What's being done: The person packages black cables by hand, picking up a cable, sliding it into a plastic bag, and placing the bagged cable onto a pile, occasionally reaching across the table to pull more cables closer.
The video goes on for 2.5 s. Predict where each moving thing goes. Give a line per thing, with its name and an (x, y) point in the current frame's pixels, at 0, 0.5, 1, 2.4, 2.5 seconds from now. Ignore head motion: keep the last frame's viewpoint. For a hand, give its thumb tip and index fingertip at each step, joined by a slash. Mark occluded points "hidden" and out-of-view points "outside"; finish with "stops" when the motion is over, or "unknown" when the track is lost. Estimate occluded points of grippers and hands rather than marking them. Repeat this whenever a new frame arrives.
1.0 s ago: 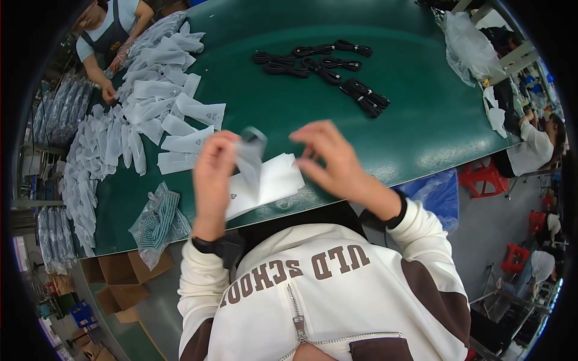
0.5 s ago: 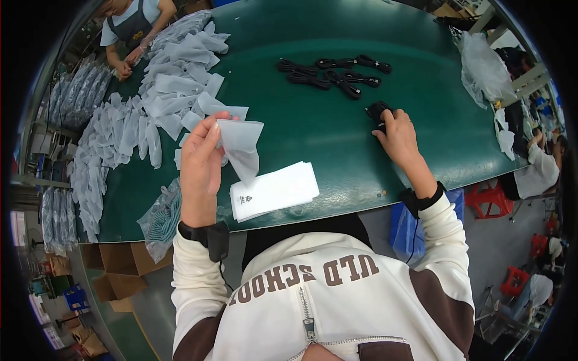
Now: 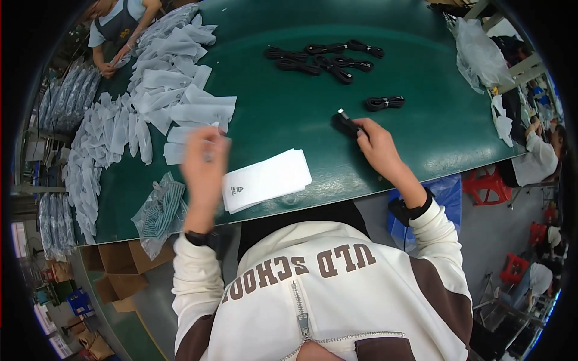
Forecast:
translucent bag with cable inside: (206, 146) (192, 138) stops
coiled black cable: (350, 127) (315, 166) (319, 157) (322, 177) (323, 178)
frosted plastic bag with logo: (266, 180) (258, 181) (262, 180) (262, 168) (263, 168)
left hand: (220, 142)/(215, 134) (287, 173)/(284, 171) (282, 172)/(280, 172) (291, 173)/(289, 173) (292, 173)/(290, 172)
right hand: (358, 133)/(355, 121) (335, 176)/(325, 159) (338, 172)/(324, 157) (326, 180)/(332, 170) (326, 180)/(330, 171)

